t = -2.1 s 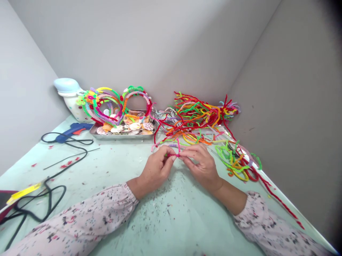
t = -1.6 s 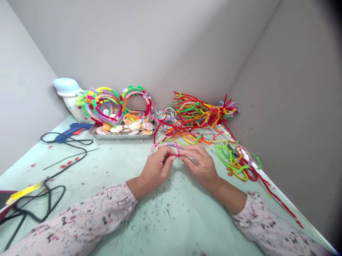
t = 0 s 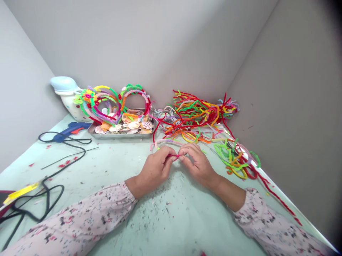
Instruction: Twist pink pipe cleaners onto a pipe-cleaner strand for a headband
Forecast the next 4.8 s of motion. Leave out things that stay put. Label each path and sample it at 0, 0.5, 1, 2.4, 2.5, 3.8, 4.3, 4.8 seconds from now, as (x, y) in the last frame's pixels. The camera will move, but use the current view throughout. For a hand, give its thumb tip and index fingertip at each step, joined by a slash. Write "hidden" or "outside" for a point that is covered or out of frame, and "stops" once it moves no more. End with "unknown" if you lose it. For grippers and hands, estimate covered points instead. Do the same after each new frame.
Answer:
right hand: (181, 157)/(179, 157) (181, 156)/(179, 157) (182, 156)/(179, 160) (183, 156)/(182, 164) (183, 156)/(182, 162) (182, 156)/(183, 165) (181, 159)/(179, 154) (179, 159)/(180, 156)

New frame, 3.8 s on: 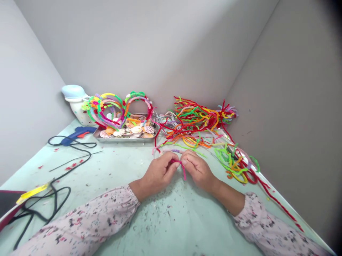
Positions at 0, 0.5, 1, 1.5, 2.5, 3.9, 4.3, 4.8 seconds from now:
right hand: (183, 160)/(184, 169) (182, 163)/(180, 158) (180, 163)/(181, 160) (179, 163)/(181, 161) stops

